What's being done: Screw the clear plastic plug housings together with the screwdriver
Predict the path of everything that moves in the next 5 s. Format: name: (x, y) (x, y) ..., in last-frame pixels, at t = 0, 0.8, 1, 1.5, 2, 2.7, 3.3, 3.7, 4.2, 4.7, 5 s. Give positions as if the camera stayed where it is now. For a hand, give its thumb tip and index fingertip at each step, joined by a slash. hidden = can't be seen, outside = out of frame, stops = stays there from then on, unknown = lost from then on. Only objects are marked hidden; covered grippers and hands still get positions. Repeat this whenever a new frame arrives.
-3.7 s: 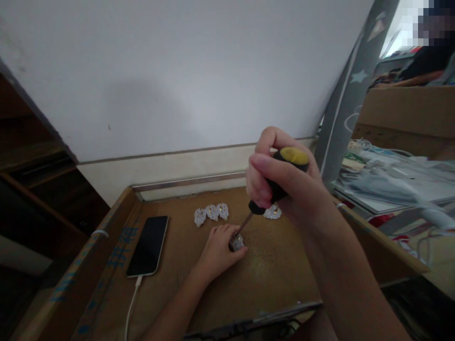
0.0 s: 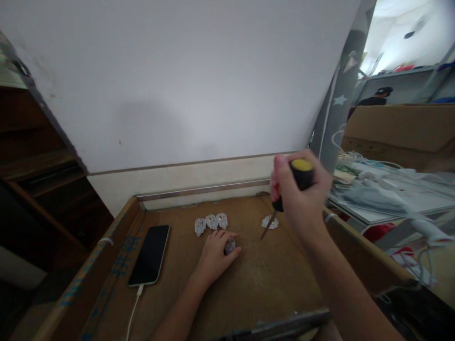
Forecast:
black and yellow screwdriver: (279, 203) (287, 210) (310, 210) (309, 229) (307, 236) (297, 242) (269, 228) (260, 226) (269, 228) (292, 257) (297, 282)
clear plastic plug housing: (230, 246) (245, 243) (244, 231) (237, 226) (231, 221) stops
clear plastic plug housing: (269, 223) (269, 223) (269, 223) (269, 223) (271, 229) (248, 252) (246, 249) (241, 243) (234, 251) (210, 280) (211, 286)
left hand: (238, 249)/(239, 239) (246, 238)/(253, 235) (245, 225)/(249, 224) (242, 216)/(250, 210) (267, 225)/(268, 222) (242, 247)/(244, 234) (248, 252)/(251, 241) (255, 248)/(255, 233) (247, 251)/(247, 230) (226, 276)/(228, 262) (225, 280)/(227, 263)
right hand: (277, 156)/(283, 174) (282, 169)/(289, 184) (319, 166)/(325, 183) (315, 196)/(321, 210) (305, 208)/(308, 221) (292, 207)/(297, 217) (251, 196)/(256, 200) (248, 191)/(254, 201) (258, 195)/(261, 204) (319, 209)/(313, 233) (330, 220)/(328, 252)

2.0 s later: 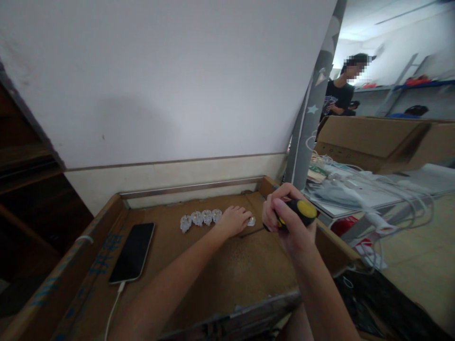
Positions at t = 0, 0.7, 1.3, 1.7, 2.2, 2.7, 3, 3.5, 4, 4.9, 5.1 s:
black and yellow screwdriver: (274, 222) (267, 226) (244, 216) (237, 214) (244, 216) (255, 233) (255, 248) (235, 241) (218, 200) (207, 201) (203, 211)
clear plastic plug housing: (250, 221) (228, 240) (226, 238) (222, 232) (215, 239) (191, 264) (191, 269) (190, 268) (190, 267) (191, 276) (191, 277)
left hand: (250, 219)/(251, 217) (225, 240)/(228, 228) (231, 244)/(234, 234) (238, 240)/(238, 227) (230, 243)/(230, 224) (210, 267)/(212, 254) (208, 270)/(210, 255) (208, 269)/(210, 255) stops
right hand: (274, 198)/(277, 210) (263, 197)/(268, 206) (230, 188)/(235, 193) (227, 184)/(234, 193) (236, 187)/(240, 196) (275, 193)/(272, 213) (278, 198)/(278, 224) (256, 186)/(261, 210) (204, 172)/(218, 177) (187, 177)/(204, 168) (193, 189)/(183, 173)

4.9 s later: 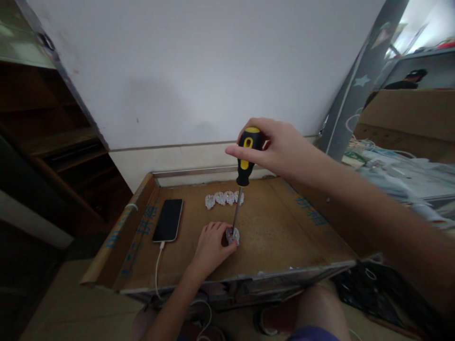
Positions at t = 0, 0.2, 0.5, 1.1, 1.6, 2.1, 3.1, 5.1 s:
black and yellow screwdriver: (243, 176) (242, 184) (242, 187) (242, 187) (244, 186) (252, 179) (251, 171) (256, 159)
clear plastic plug housing: (232, 236) (233, 236) (236, 236) (236, 232) (248, 226) (248, 226) (239, 218) hidden
left hand: (233, 241)/(232, 231) (233, 241)/(231, 232) (233, 241)/(231, 232) (234, 241)/(233, 233) (182, 211)/(168, 197) (208, 209)/(198, 190) (237, 236)/(241, 231) unknown
right hand: (226, 153)/(239, 145) (233, 163)/(223, 149) (223, 171)/(230, 163) (235, 172)/(226, 161) (232, 169)/(222, 160) (231, 160)/(232, 170) (240, 134)/(241, 146) (238, 134)/(235, 135)

